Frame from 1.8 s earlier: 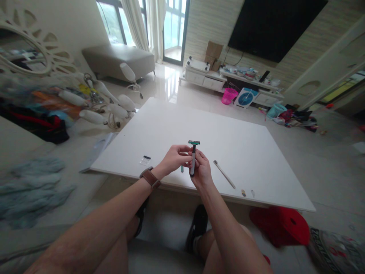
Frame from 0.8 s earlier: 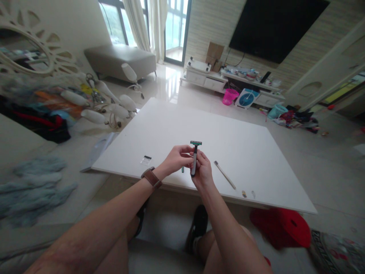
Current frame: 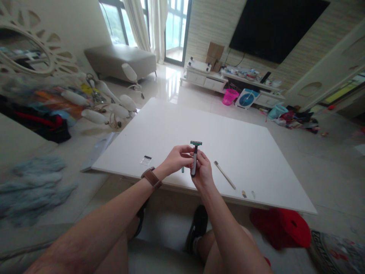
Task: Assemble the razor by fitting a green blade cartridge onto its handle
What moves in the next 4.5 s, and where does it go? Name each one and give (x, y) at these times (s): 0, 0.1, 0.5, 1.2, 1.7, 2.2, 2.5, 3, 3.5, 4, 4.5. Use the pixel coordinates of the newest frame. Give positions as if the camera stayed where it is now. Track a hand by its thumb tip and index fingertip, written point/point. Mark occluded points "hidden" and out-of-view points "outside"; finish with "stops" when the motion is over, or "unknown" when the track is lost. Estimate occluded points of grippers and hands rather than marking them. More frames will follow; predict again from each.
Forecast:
left hand: (196, 163)/(196, 155) (196, 162)/(197, 155) (197, 157)/(197, 155) (198, 158)/(196, 155) (196, 160)/(197, 155) (196, 161)/(197, 155) (196, 162)/(197, 156) (195, 163)/(197, 156) (194, 166)/(199, 156) (198, 171)/(204, 159) (198, 172)/(206, 159)
right hand: (196, 149)/(195, 151) (196, 149)/(195, 151) (196, 150)/(195, 150) (195, 150)/(194, 151) (195, 150)/(194, 150) (195, 150)/(195, 151) (195, 149)/(195, 151) (196, 149)/(195, 152) (197, 150)/(198, 152) (202, 150)/(201, 151) (203, 150)/(203, 151)

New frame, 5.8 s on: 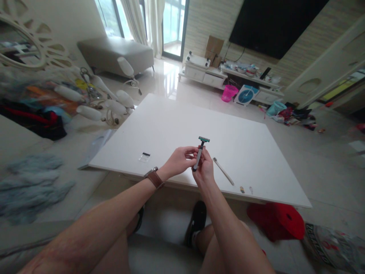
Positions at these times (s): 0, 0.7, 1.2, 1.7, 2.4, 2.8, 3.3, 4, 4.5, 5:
left hand: (196, 161)/(204, 153) (197, 159)/(202, 154) (197, 158)/(202, 154) (199, 157)/(202, 154) (198, 155)/(201, 153) (198, 153)/(199, 153) (197, 152)/(198, 153) (198, 151)/(198, 154) (198, 149)/(197, 155) (197, 148)/(197, 152)

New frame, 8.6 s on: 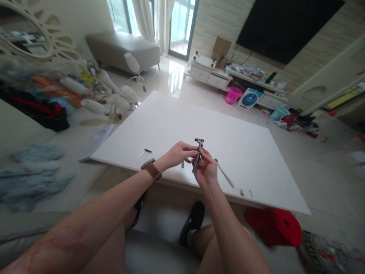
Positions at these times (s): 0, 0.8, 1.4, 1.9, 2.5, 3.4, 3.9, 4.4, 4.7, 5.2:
left hand: (199, 154)/(204, 152) (200, 155)/(203, 152) (199, 156)/(204, 152) (198, 157)/(205, 153) (197, 159)/(206, 153) (198, 162)/(205, 152) (198, 164)/(205, 152) stops

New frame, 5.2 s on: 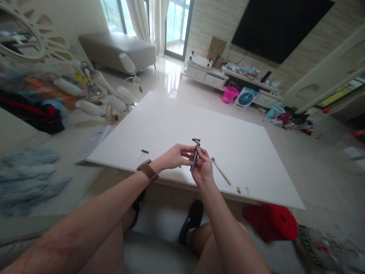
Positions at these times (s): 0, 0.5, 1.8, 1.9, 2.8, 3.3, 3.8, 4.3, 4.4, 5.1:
left hand: (194, 165)/(203, 152) (193, 166)/(202, 151) (192, 169)/(204, 152) (193, 169)/(204, 152) (194, 166)/(204, 152) (196, 163)/(204, 152) (195, 161)/(203, 153) (194, 157)/(201, 153) (195, 156)/(201, 153) (195, 153)/(200, 153)

